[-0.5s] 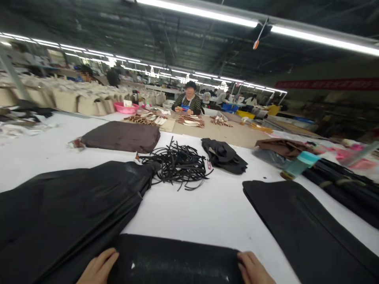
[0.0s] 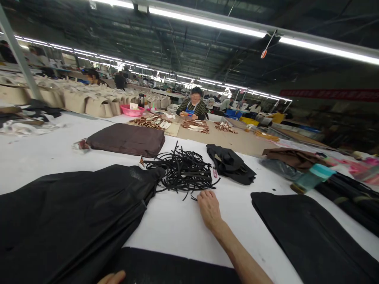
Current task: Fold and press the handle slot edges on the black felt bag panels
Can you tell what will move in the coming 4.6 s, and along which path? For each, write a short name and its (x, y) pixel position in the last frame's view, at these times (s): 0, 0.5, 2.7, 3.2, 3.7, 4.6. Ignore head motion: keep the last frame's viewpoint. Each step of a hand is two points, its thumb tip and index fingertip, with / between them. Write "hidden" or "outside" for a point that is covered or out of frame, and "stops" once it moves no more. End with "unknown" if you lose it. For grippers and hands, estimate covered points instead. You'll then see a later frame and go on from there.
thin black strip: (195, 199) (226, 271) outside outside outside outside
thin black strip: (195, 197) (228, 268) hidden hidden hidden hidden
right hand: (201, 200)/(198, 203) outside outside outside outside outside

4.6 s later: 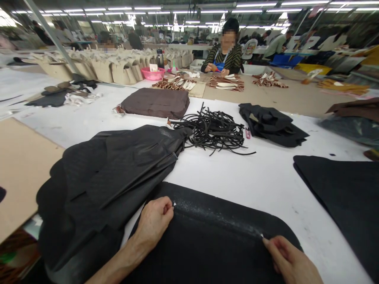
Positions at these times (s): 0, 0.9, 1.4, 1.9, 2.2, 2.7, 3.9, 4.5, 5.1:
thin black strip: hidden hidden outside outside outside (229, 268) (220, 216) (217, 214) (220, 215)
left hand: (169, 208)/(169, 215) (170, 213)/(179, 204) (199, 234)/(220, 225) (170, 229)/(186, 217) (151, 219)/(167, 207) (230, 261)/(229, 278) (172, 197)/(173, 203) (171, 198)/(170, 202) (168, 210)/(187, 204)
right hand: (265, 239)/(270, 259) (282, 260)/(264, 234) (244, 258)/(225, 226) (292, 283)/(266, 243) (296, 280)/(270, 244) (240, 241)/(229, 226) (266, 232)/(267, 241) (266, 228)/(267, 241) (269, 230)/(272, 243)

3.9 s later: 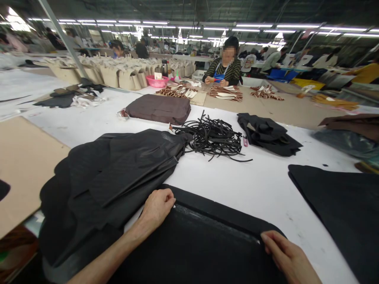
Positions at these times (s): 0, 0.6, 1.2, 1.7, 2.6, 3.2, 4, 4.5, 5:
thin black strip: (217, 219) (214, 217) (218, 219) (218, 218) (208, 215) (208, 215) (208, 215) (208, 215) hidden
left hand: (171, 199)/(172, 205) (170, 200)/(170, 204) (167, 212)/(185, 206) (176, 215)/(202, 211) (181, 214)/(205, 210) (162, 212)/(176, 206) (196, 265)/(214, 256) (193, 260)/(211, 243) (225, 244)/(237, 236)
right hand: (261, 236)/(263, 246) (261, 233)/(262, 247) (264, 235)/(267, 248) (262, 234)/(267, 247) (223, 238)/(210, 214) (267, 258)/(253, 234) (223, 215)/(220, 206) (231, 216)/(231, 218) (247, 214)/(252, 223)

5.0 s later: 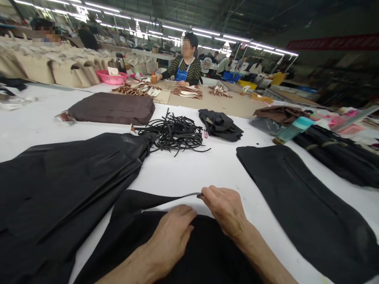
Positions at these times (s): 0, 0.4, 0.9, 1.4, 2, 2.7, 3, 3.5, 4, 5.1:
left hand: (188, 227)/(198, 216) (199, 221)/(204, 224) (185, 222)/(189, 227) (153, 216)/(161, 219) (158, 220)/(161, 224) (142, 230)/(158, 223) (125, 229)/(146, 224) (119, 230)/(142, 223) (122, 231)/(144, 220) (116, 225)/(134, 215)
right hand: (202, 195)/(206, 201) (212, 191)/(207, 188) (213, 219)/(207, 223) (189, 221)/(184, 226) (178, 221)/(173, 220) (191, 227)/(184, 221) (215, 227)/(205, 220) (227, 230)/(213, 217) (195, 227)/(183, 218) (154, 231)/(146, 228)

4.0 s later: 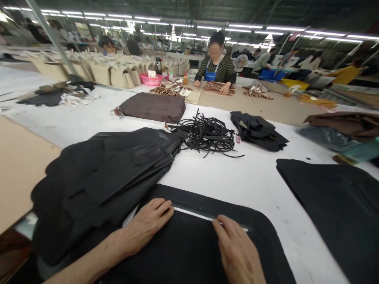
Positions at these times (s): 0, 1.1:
left hand: (157, 216)/(175, 212) (153, 209)/(167, 204)
right hand: (226, 234)/(213, 221) (183, 225)/(177, 220)

